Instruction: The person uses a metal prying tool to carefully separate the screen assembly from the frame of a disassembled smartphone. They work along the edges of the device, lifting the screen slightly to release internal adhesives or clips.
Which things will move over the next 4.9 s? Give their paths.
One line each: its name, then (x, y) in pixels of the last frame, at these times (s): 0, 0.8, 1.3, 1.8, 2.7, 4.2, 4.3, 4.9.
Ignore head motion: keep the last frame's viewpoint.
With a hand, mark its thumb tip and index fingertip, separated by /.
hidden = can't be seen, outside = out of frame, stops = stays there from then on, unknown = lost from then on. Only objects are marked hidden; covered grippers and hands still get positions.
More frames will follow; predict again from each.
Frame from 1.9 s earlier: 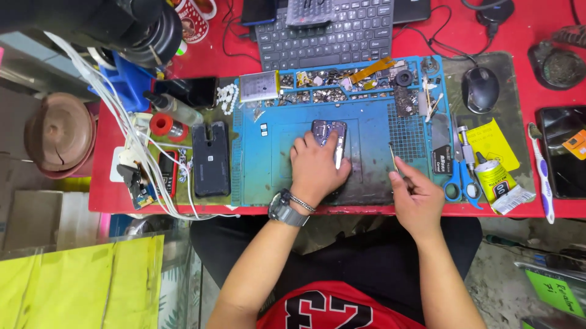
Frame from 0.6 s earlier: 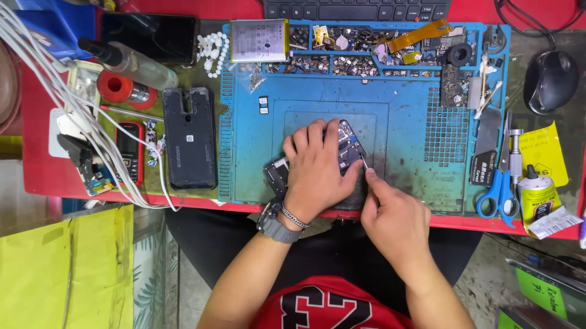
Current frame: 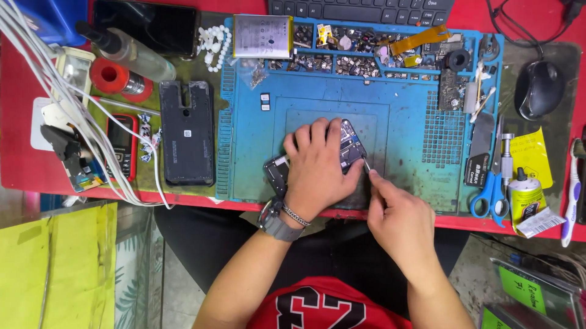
thin metal prying tool: (371, 173) (375, 175) (374, 173) (375, 173) (376, 168) (383, 236) (378, 253) (383, 176)
left hand: (359, 165)/(337, 121) (361, 165)/(339, 122) (362, 164)/(339, 122) (363, 165)/(340, 122) (364, 164)/(341, 124) (363, 235)/(357, 232) (346, 248)/(348, 251) (299, 243)/(309, 229)
right hand: (376, 190)/(368, 176) (378, 193)/(371, 180) (377, 191)/(371, 177) (379, 188)/(371, 175) (378, 182)/(373, 170) (383, 242)/(376, 234) (383, 261)/(373, 251) (392, 195)/(387, 177)

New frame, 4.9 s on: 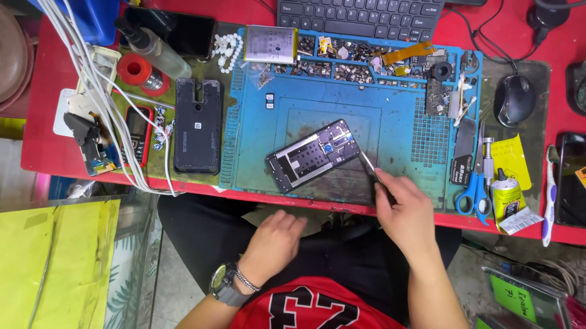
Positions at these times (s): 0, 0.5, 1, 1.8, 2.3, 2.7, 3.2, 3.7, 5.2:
thin metal prying tool: (373, 170) (366, 166) (367, 165) (380, 157) (380, 152) (380, 153) (379, 154) (382, 156) (351, 164)
left hand: (293, 234)/(304, 221) (353, 163)/(331, 123) (354, 159)/(330, 119) (353, 158)/(330, 118) (354, 157)/(332, 119) (355, 157)/(332, 119) (354, 156)/(331, 119) (353, 155)/(331, 117) (337, 160)/(333, 158)
right hand: (380, 187)/(376, 171) (371, 180)/(364, 169) (368, 180)/(364, 169) (386, 163)/(382, 158) (388, 157)/(384, 157) (386, 154)/(381, 152) (383, 160)/(378, 153) (387, 161)/(385, 157) (354, 167)/(354, 162)

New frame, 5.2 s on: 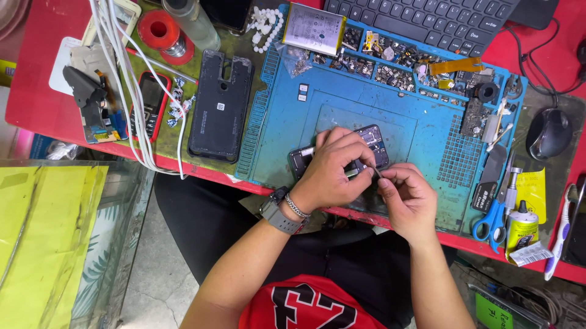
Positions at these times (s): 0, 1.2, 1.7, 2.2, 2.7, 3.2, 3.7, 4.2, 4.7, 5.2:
thin metal prying tool: (382, 177) (415, 178) (405, 172) stops
left hand: (372, 172)/(369, 169) (364, 157)/(353, 170) (378, 169)/(375, 140) (380, 171)/(375, 143) (379, 169)/(376, 144) (381, 169)/(377, 147) (384, 158)/(379, 157) (377, 162)/(371, 158) (378, 161)/(371, 156) (377, 157)/(372, 157)
right hand: (381, 179)/(382, 174) (416, 185)/(411, 175) (413, 185)/(402, 177) (424, 179)/(404, 170) (415, 174)/(403, 171) (408, 177)/(403, 174) (408, 178)/(402, 171) (412, 180)/(405, 167) (410, 183)/(406, 172) (411, 178)/(406, 171)

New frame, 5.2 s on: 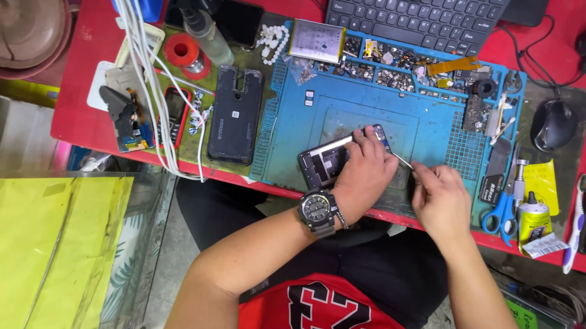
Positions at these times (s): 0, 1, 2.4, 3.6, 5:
thin metal prying tool: (411, 166) (409, 168) (402, 168) (399, 173) (397, 167)
left hand: (382, 156)/(378, 156) (386, 166)/(380, 148) (387, 166)/(387, 149) (383, 168)/(394, 159) (385, 168)/(394, 157)
right hand: (417, 175)/(413, 169) (412, 175)/(412, 173) (406, 184)/(398, 171) (402, 191)/(397, 176) (402, 181)/(395, 169)

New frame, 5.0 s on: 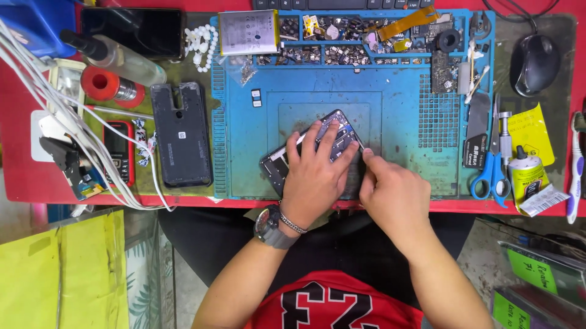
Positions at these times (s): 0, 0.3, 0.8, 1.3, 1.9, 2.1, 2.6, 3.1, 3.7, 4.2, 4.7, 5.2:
thin metal prying tool: (365, 153) (365, 152) (365, 151) (366, 153) (364, 154) (363, 153) (389, 149) (369, 163) (391, 172) (373, 274) (375, 272) (362, 264)
left hand: (349, 159)/(356, 145) (347, 159)/(355, 145) (348, 157)/(355, 141) (348, 156)/(354, 141) (349, 155)/(355, 140) (349, 154)/(357, 138) (352, 154)/(343, 147) (354, 154)/(347, 145) (357, 129)/(345, 131) (355, 272)/(360, 270) (295, 259)/(290, 267) (345, 267)/(346, 263)
right hand: (373, 167)/(363, 155) (373, 170)/(364, 155) (374, 168)/(363, 154) (375, 168)/(363, 160) (369, 172)/(363, 155) (366, 177)/(361, 156) (390, 167)/(386, 151) (374, 180)/(368, 167) (395, 185)/(396, 168) (382, 277)/(368, 268) (395, 283)/(381, 272) (370, 272)/(357, 260)

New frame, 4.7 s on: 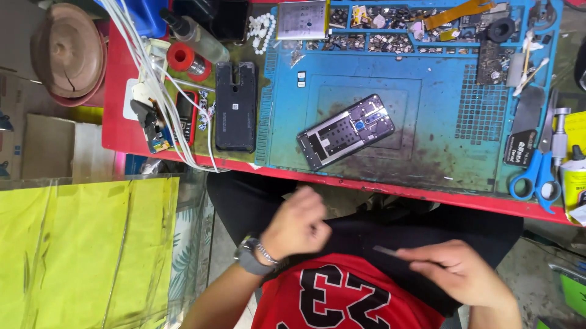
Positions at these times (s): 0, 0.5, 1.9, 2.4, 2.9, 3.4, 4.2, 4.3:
disassembled smartphone: (345, 133) (345, 133) (345, 133) (347, 133) (350, 140) (360, 153) stops
thin metal prying tool: (394, 253) (380, 240) outside (450, 184) (405, 186) (411, 166) (398, 143) (397, 141)
left hand: (317, 220)/(310, 225) (362, 236)/(364, 234) (348, 233)/(329, 241) (348, 158)/(337, 116) (360, 163)/(345, 109) (383, 166)/(344, 127) (391, 127)/(387, 108) (392, 126)/(388, 109)
right hand: (412, 267)/(399, 254) (388, 251)/(377, 237) outside (454, 188)/(441, 199) (408, 202)/(399, 191) (411, 185)/(410, 162) (399, 164)/(390, 145) (399, 163)/(391, 144)

